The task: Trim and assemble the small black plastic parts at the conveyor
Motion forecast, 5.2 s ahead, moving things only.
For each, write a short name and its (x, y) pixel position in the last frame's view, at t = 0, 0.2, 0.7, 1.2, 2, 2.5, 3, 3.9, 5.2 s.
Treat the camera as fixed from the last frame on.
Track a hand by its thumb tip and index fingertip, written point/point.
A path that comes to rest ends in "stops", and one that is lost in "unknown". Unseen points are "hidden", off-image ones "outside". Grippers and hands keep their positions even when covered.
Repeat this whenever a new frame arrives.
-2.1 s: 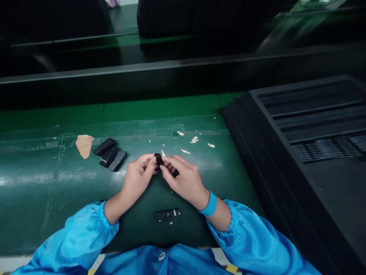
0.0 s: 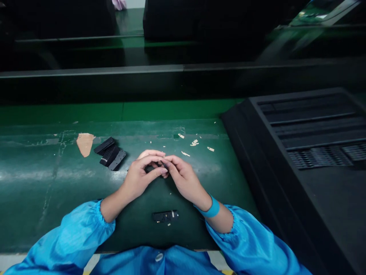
left hand: (165, 169)/(166, 164) (162, 164)/(165, 157) (160, 162)/(163, 159) (160, 161)/(166, 160) (161, 163)/(168, 160) (160, 163)/(168, 161) (163, 162)/(167, 158) (162, 162)/(168, 158) (160, 160)/(165, 159)
right hand: (164, 161)/(159, 165) (168, 160)/(163, 160) (166, 164)/(165, 164) (166, 166)/(165, 165) (165, 167)/(171, 173) (165, 167)/(166, 170) (167, 167)/(165, 167) (169, 166)/(168, 167) (171, 166)/(167, 165)

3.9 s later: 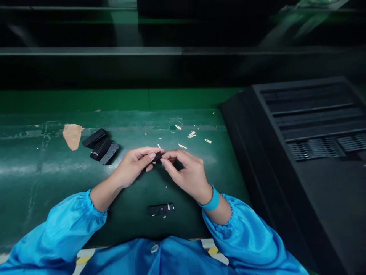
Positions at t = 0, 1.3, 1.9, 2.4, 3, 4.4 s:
left hand: (157, 155)/(163, 151) (155, 154)/(160, 152) (160, 163)/(158, 160) (159, 156)/(160, 154) (165, 165)/(166, 155) (165, 162)/(165, 152)
right hand: (165, 159)/(163, 161) (167, 159)/(163, 158) (171, 162)/(167, 167) (169, 156)/(165, 158) (168, 156)/(168, 161) (167, 157)/(166, 163)

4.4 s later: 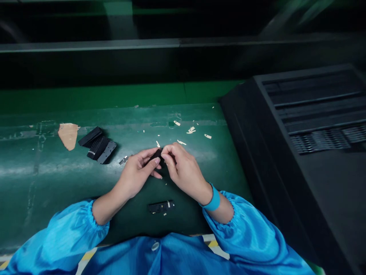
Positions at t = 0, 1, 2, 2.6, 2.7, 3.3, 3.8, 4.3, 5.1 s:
right hand: (165, 154)/(165, 161) (166, 153)/(165, 159) (167, 150)/(167, 156) (168, 150)/(164, 150) (166, 151)/(163, 152) (167, 153)/(166, 157) (167, 152)/(162, 152) (167, 153)/(166, 156) (165, 153)/(164, 155)

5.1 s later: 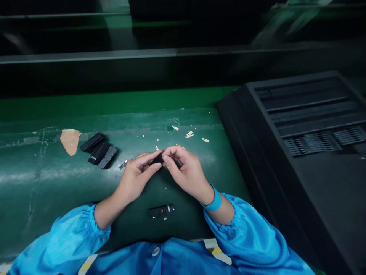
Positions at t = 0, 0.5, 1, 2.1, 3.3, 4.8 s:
black plastic plate: (157, 159) (158, 160) (157, 160) (148, 154) (153, 162) (160, 213)
left hand: (161, 165)/(161, 152) (162, 165)/(162, 152) (161, 164)/(162, 152) (153, 156)/(153, 157) (150, 156)/(144, 146) (134, 168)/(133, 170)
right hand: (165, 157)/(164, 159) (166, 159)/(165, 161) (163, 157)/(170, 157) (153, 169)/(156, 166) (155, 165)/(156, 160) (143, 172)/(139, 167)

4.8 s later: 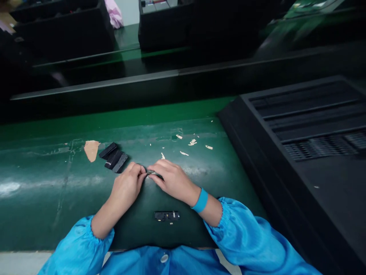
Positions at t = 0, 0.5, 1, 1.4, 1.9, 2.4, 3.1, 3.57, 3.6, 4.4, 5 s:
small circuit strip with adhesive backing: (150, 173) (160, 158) (164, 156) (167, 160) (164, 159) (169, 156) (163, 155) (167, 156) (166, 157) (164, 161) (165, 160)
left hand: (142, 173)/(142, 175) (154, 168)/(153, 163) (163, 159)/(161, 158) (169, 165)/(168, 164) (163, 161)/(164, 163) (164, 160)/(164, 161) (164, 158)/(162, 159) (169, 162)/(163, 160) (169, 163)/(164, 158) (165, 162)/(164, 165) (163, 165)/(166, 162)
right hand: (150, 176)/(147, 171) (167, 155)/(163, 159) (170, 156)/(167, 154) (167, 155)/(167, 159) (168, 161)/(163, 161) (178, 153)/(173, 156) (165, 158)/(164, 157) (169, 157)/(168, 163) (170, 157)/(169, 163) (170, 160)/(167, 162) (170, 163)/(164, 160)

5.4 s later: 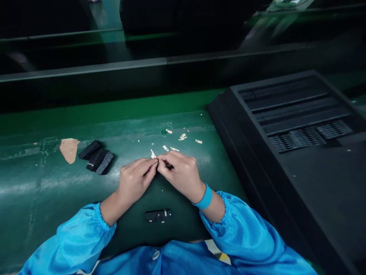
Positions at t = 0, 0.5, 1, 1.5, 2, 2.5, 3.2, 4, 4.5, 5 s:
small circuit strip with adhesive backing: (157, 160) (150, 155) (155, 161) (160, 154) (158, 154) (161, 152) (158, 156) stops
black plastic plate: (96, 157) (96, 157) (96, 157) (97, 162) (97, 166) (151, 156) (155, 158) stops
left hand: (153, 165)/(158, 162) (142, 160)/(149, 157) (150, 174)/(159, 172) (126, 169)/(124, 160) (101, 167)/(95, 170) (157, 157)/(158, 154) (159, 165)/(161, 156) stops
right hand: (163, 159)/(156, 161) (178, 150)/(168, 147) (156, 159)/(159, 169) (158, 155)/(163, 166) (157, 154)/(160, 164) (159, 154)/(163, 159) (159, 157)/(160, 160) stops

